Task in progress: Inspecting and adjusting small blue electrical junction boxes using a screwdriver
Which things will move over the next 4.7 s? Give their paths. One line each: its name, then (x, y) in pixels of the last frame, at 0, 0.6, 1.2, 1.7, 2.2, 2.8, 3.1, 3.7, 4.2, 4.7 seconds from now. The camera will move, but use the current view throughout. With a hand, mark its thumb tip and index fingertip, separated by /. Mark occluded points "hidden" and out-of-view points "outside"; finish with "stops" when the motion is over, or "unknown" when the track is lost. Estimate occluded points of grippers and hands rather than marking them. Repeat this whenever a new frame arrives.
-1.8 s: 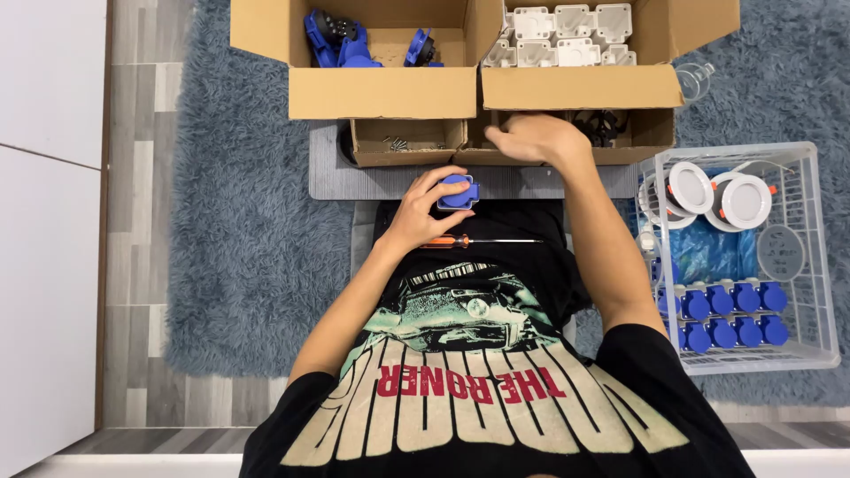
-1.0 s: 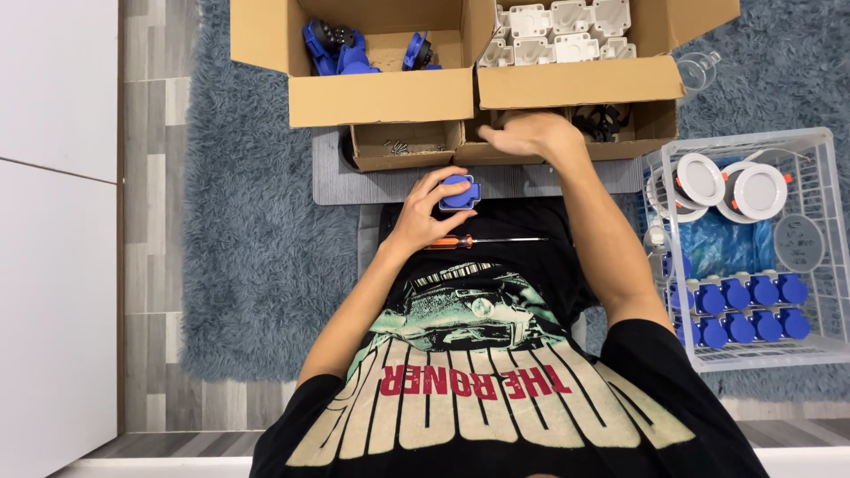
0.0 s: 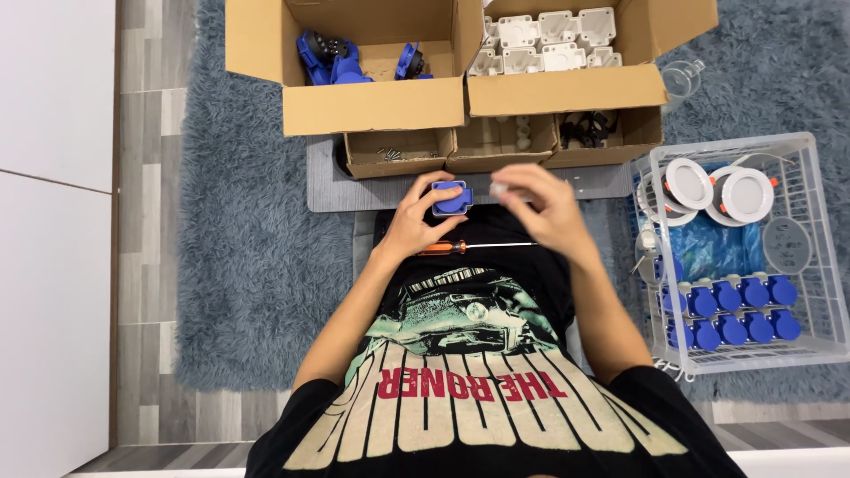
blue-lidded junction box: (450, 199) (443, 206) (447, 213) (459, 224) (474, 232) (477, 246) (469, 234) (446, 208) (445, 200) (438, 198)
orange-handled screwdriver: (464, 247) (464, 247) (464, 247) (464, 247) (464, 247) (464, 247) (464, 247) (464, 247) (453, 263) (547, 185)
small white plastic plug: (498, 190) (473, 207) hidden hidden hidden hidden hidden hidden hidden hidden
left hand: (465, 217)/(462, 190) (456, 227)/(454, 195) (460, 235)/(459, 207) (462, 237)/(475, 225) (467, 246)/(494, 251) (479, 264)/(480, 274) (464, 246)/(472, 249) (459, 230)/(458, 212) (463, 215)/(455, 195) (457, 218)/(452, 190)
right hand: (502, 195)/(494, 178) (479, 214)/(475, 202) (474, 219)/(473, 210) (479, 212)/(477, 207) (485, 196)/(468, 222) (474, 201)/(475, 242) (496, 215)/(479, 215) (473, 235)/(471, 234) (454, 269)/(447, 253) (524, 200)/(602, 124)

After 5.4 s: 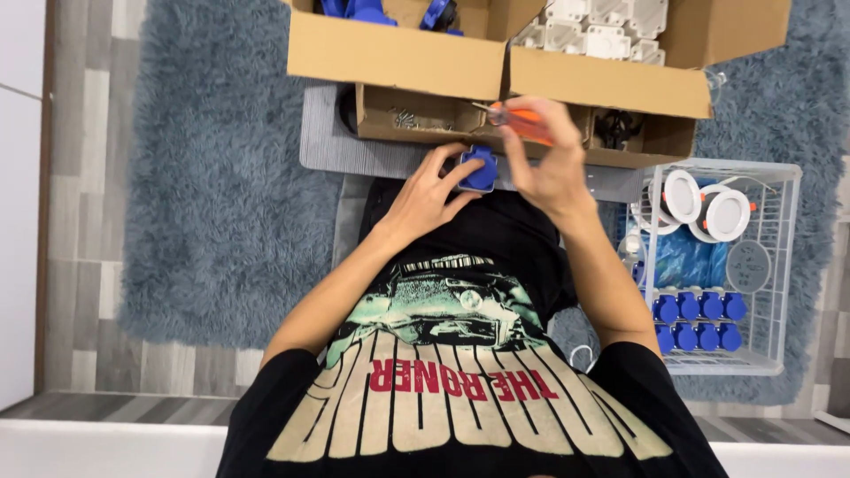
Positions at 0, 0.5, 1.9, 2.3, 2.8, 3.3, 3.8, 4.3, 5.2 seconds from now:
orange-handled screwdriver: (511, 117) (518, 118) (586, 132) (588, 135) (630, 137) (586, 106) (565, 110) (558, 110) (557, 113)
small metal screw: hidden hidden (438, 111) (442, 123) (512, 174) (504, 150) hidden hidden hidden
left hand: (479, 191)/(482, 160) (474, 199)/(472, 159) (430, 118)/(437, 107) (432, 130)/(435, 119) (475, 197)/(478, 159) (489, 186)/(479, 144) (489, 191)/(481, 150) stops
right hand: (494, 124)/(514, 98) (501, 127)/(528, 114) (627, 135)/(681, 124) (619, 141)/(688, 119) (650, 129)/(761, 83) (599, 93)/(665, 48) (568, 119)/(604, 46) (515, 104)/(578, 36) (522, 109)/(559, 49)

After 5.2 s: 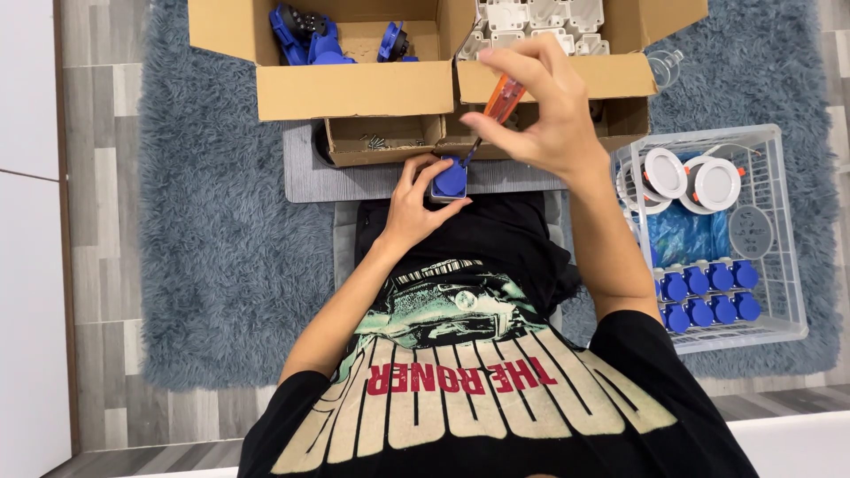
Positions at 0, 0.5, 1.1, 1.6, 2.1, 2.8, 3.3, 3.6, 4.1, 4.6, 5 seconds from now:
orange-handled screwdriver: (494, 113) (491, 122) (488, 128) (492, 120) (490, 129) (492, 135) (498, 121) (490, 134) (495, 119) (490, 129) (495, 123)
right hand: (467, 116)/(482, 57) (486, 135)/(487, 71) (501, 140)/(483, 75) (453, 120)/(482, 58) (497, 145)/(481, 92) (506, 145)/(485, 87) (461, 119)/(491, 59) (506, 145)/(478, 87) (467, 124)/(484, 68) (496, 144)/(482, 88) (456, 117)/(490, 64)

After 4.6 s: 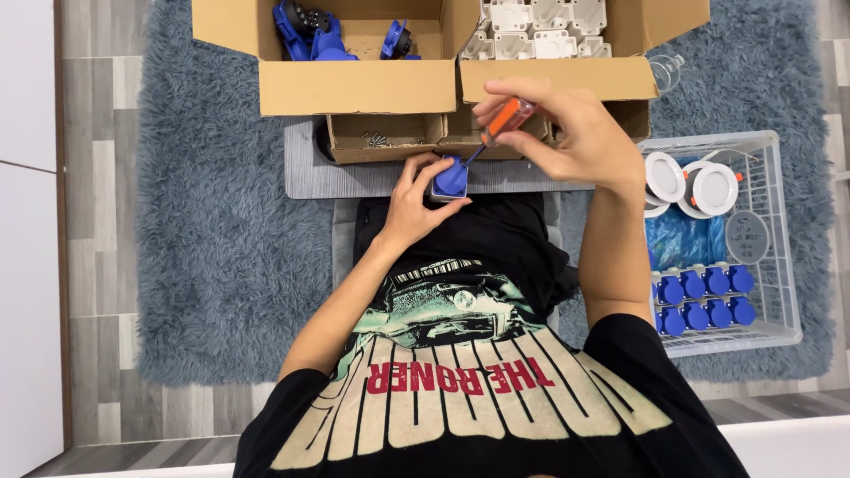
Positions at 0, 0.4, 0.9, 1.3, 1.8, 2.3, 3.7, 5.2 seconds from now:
orange-handled screwdriver: (495, 127) (500, 122) (496, 118) (500, 121) (505, 118) (513, 106) (481, 119) (540, 124)
left hand: (466, 201)/(450, 161) (466, 201)/(451, 161) (466, 201)/(450, 162) (466, 201)/(451, 161) (465, 200)/(451, 160) (450, 203)/(443, 157) (451, 202)/(440, 161) (421, 149)/(425, 134)
right hand: (501, 143)/(489, 86) (462, 115)/(497, 62) (478, 124)/(485, 72) (509, 133)/(493, 68) (486, 119)/(507, 54) (529, 101)/(572, 61) (487, 123)/(511, 90) (574, 116)/(621, 85)

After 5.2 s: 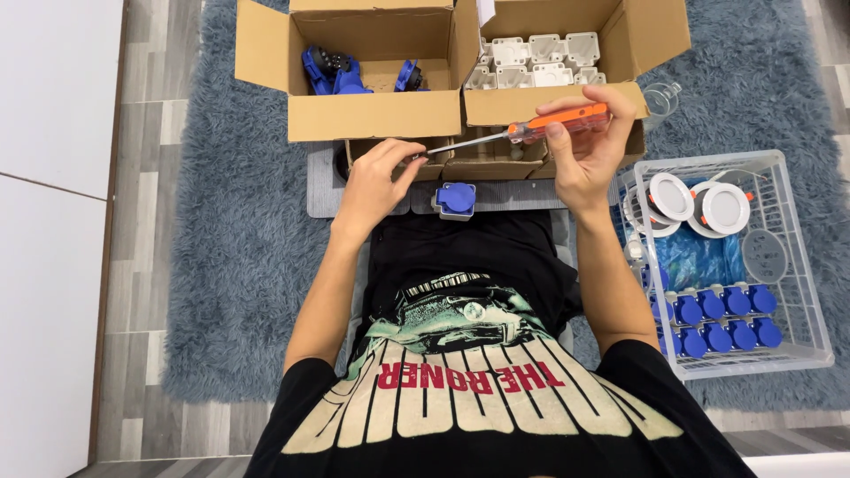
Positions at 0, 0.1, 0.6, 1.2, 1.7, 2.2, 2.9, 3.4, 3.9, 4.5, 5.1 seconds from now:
orange-handled screwdriver: (521, 131) (521, 131) (521, 130) (519, 132) (527, 132) (531, 132) (523, 138) (518, 149) (523, 119) (489, 122) (486, 134)
small metal screw: (417, 155) (417, 156) (417, 156) (405, 158) (413, 161) (410, 160) (405, 161) (435, 195) (466, 164) (457, 170) hidden
left hand: (419, 162)/(422, 149) (419, 162)/(421, 151) (414, 163)/(414, 154) (400, 159)/(403, 155) (403, 171)/(399, 165) (403, 172)/(399, 162) (403, 165)/(396, 158) (436, 206)/(431, 170) (457, 211)/(447, 171) (460, 215)/(452, 173) (458, 224)/(460, 186)
right hand: (551, 123)/(587, 91) (550, 123)/(587, 92) (553, 122)/(589, 92) (552, 123)/(587, 94) (568, 118)/(604, 88) (578, 119)/(613, 90) (565, 132)/(607, 101) (545, 137)/(587, 90) (542, 100)/(579, 67) (501, 122)/(510, 66) (487, 138)/(488, 75)

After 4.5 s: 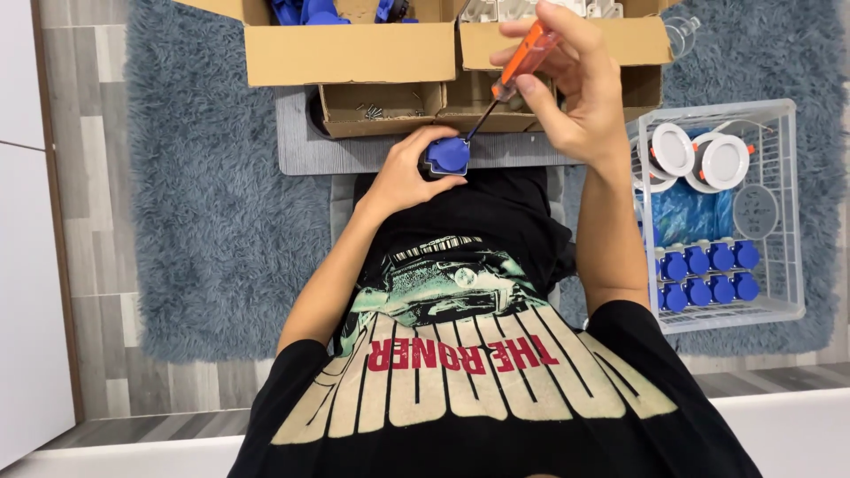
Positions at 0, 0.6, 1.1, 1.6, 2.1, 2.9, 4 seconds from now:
orange-handled screwdriver: (506, 84) (503, 99) (506, 96) (503, 107) (502, 102) (499, 101) (487, 122)
left hand: (461, 183)/(454, 135) (458, 192)/(462, 149) stops
right hand: (518, 82)/(541, 13) (502, 102)/(513, 25) (469, 96)/(510, 24) (508, 124)/(510, 47) (465, 92)/(504, 27) (461, 100)/(490, 34) (503, 137)/(475, 65)

